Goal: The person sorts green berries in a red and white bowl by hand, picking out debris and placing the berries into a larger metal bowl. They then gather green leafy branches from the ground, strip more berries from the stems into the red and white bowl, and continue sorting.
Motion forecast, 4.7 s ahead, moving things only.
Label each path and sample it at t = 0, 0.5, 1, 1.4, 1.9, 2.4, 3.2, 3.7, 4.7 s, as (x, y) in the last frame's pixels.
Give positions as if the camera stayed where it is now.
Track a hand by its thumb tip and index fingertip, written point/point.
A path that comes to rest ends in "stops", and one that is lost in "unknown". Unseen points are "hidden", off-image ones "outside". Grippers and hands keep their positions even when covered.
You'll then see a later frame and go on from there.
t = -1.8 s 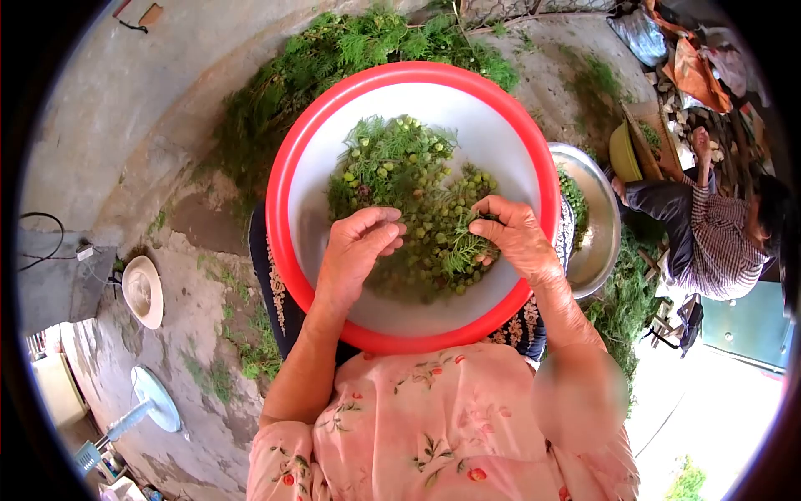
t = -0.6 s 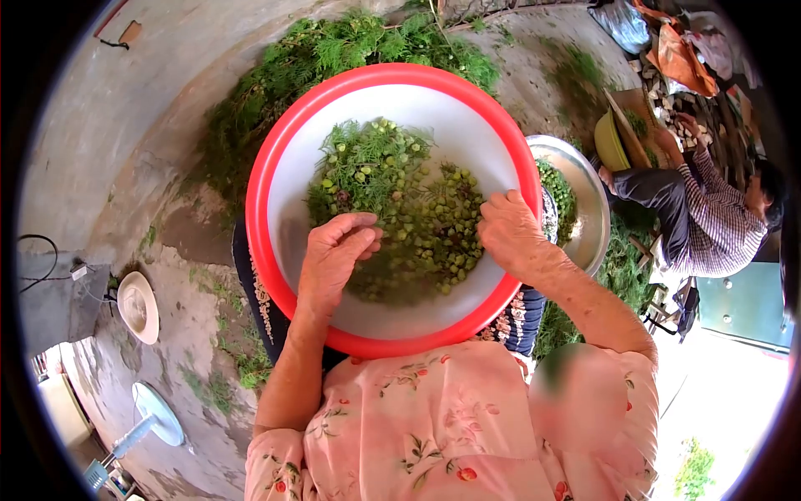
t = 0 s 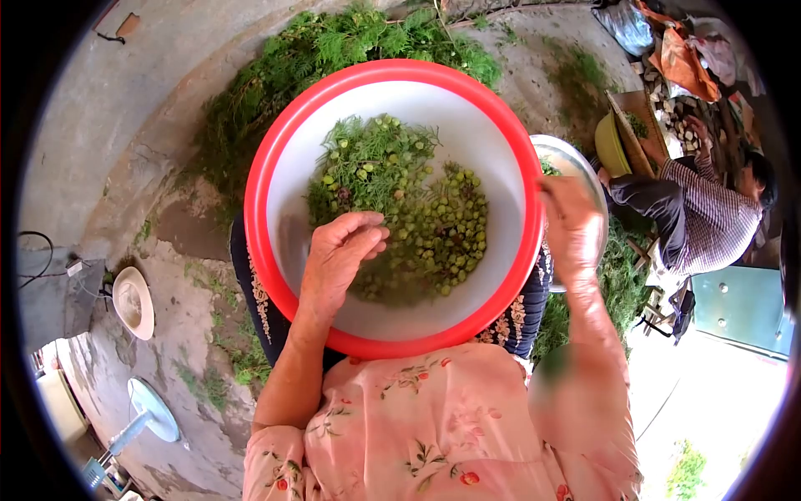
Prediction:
small green sprig with berries: hidden hidden hidden hidden hidden (452, 174) (497, 188) (469, 220) hidden
left hand: (375, 230)/(380, 216) (374, 229)/(380, 215) (374, 229)/(380, 215) (375, 229)/(382, 216) (374, 230)/(379, 216) (374, 230)/(379, 216) (374, 230)/(379, 217) (391, 236)/(396, 217) (358, 224)/(357, 207)
right hand: (538, 196)/(538, 178) (450, 193)/(443, 180) (451, 190)/(458, 172) (442, 199)/(449, 182) (453, 189)/(455, 181) (451, 200)/(452, 190) (507, 190)/(508, 186) (483, 214)/(484, 214) (579, 203)/(582, 185)

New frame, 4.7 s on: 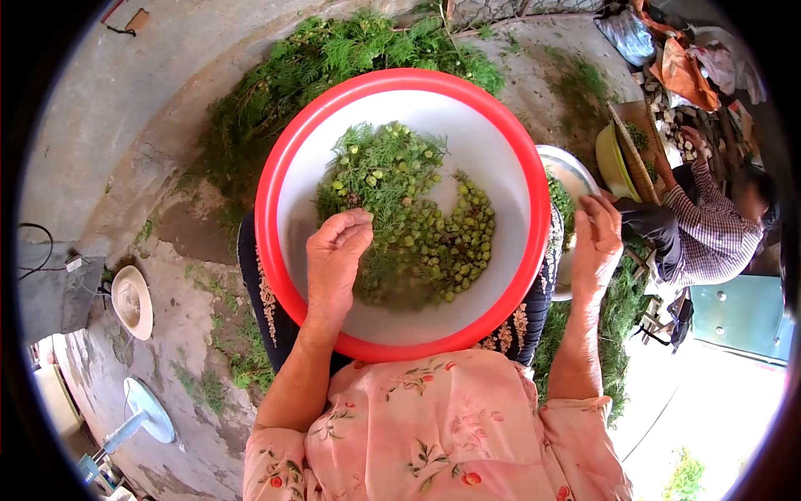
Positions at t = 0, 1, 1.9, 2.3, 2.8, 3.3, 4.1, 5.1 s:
left hand: (366, 230)/(365, 213) (366, 230)/(371, 218) (368, 230)/(374, 219) (369, 232)/(374, 220) (373, 235)/(379, 224) (378, 237)/(383, 226) (395, 243)/(398, 239) (382, 237)/(383, 213)
right hand: (582, 213)/(584, 196) (457, 225)/(449, 208) (426, 236)/(432, 228) (440, 226)/(441, 213) (423, 219)/(421, 211) (417, 220)/(417, 206) (406, 232)/(401, 239) (448, 242)/(445, 238)

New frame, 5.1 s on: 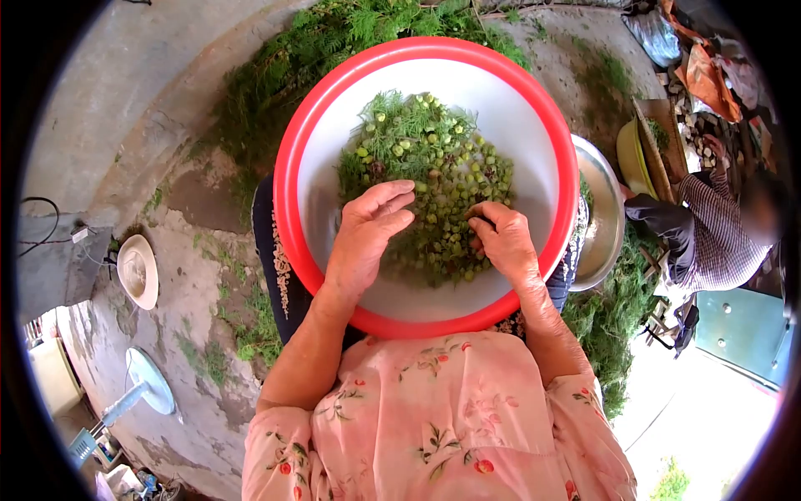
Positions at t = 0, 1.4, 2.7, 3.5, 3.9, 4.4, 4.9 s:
thin green sprig: hidden hidden (443, 223) (479, 211) (458, 220) (434, 227) (614, 220)
left hand: (407, 208)/(410, 184) (398, 206)/(405, 188) (429, 232)/(432, 224) (410, 206)/(412, 206) (421, 218)/(419, 208) (424, 223)/(421, 232) (411, 205)/(418, 198)
right hand: (473, 219)/(469, 216) (498, 217)/(497, 208) (447, 222)/(444, 217) (471, 209)/(470, 210) (445, 217)/(450, 223) (427, 244)/(440, 250) (602, 230)/(600, 217)

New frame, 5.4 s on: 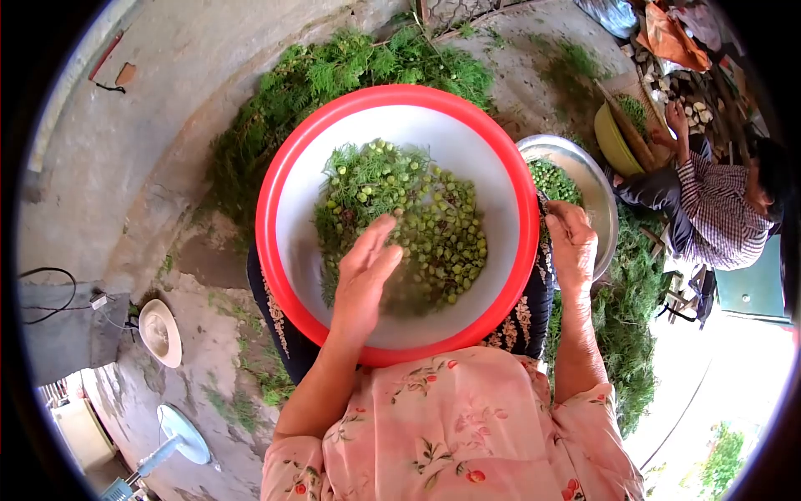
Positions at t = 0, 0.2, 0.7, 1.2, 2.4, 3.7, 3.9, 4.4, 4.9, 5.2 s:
red and white plastic bowl: (398, 225) (397, 224) (394, 226) (390, 228) (368, 238) (377, 242) (369, 239) stops
left hand: (394, 250)/(387, 220) (324, 257)/(299, 228) (282, 276)/(245, 246) (273, 292)/(236, 266) (279, 326)/(236, 304) (272, 296)/(243, 269) (313, 282)/(292, 250) (365, 284)/(361, 271) (367, 286)/(366, 274) (373, 278)/(373, 263)
right hand: (551, 219)/(551, 202) (543, 212)/(544, 193) (529, 210)/(537, 186) (532, 228)/(544, 200) (467, 186)/(469, 166) (493, 206)/(491, 184) (482, 201)/(476, 180) (439, 215)/(431, 206) (429, 235)/(426, 229) (409, 252)/(408, 249)

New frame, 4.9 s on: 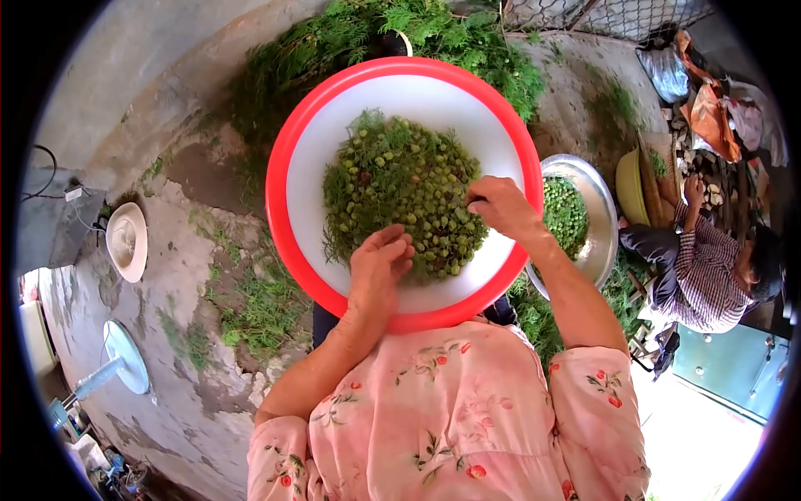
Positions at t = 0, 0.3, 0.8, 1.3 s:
thin dark twig: hidden (456, 217) (513, 216) hidden
left hand: (399, 240)/(399, 227) (415, 233)/(414, 218) (409, 236)/(410, 223) (405, 237)/(407, 223)
right hand: (473, 208)/(470, 202) (460, 218)/(457, 214) (518, 218)/(515, 212) (511, 210)/(509, 199)

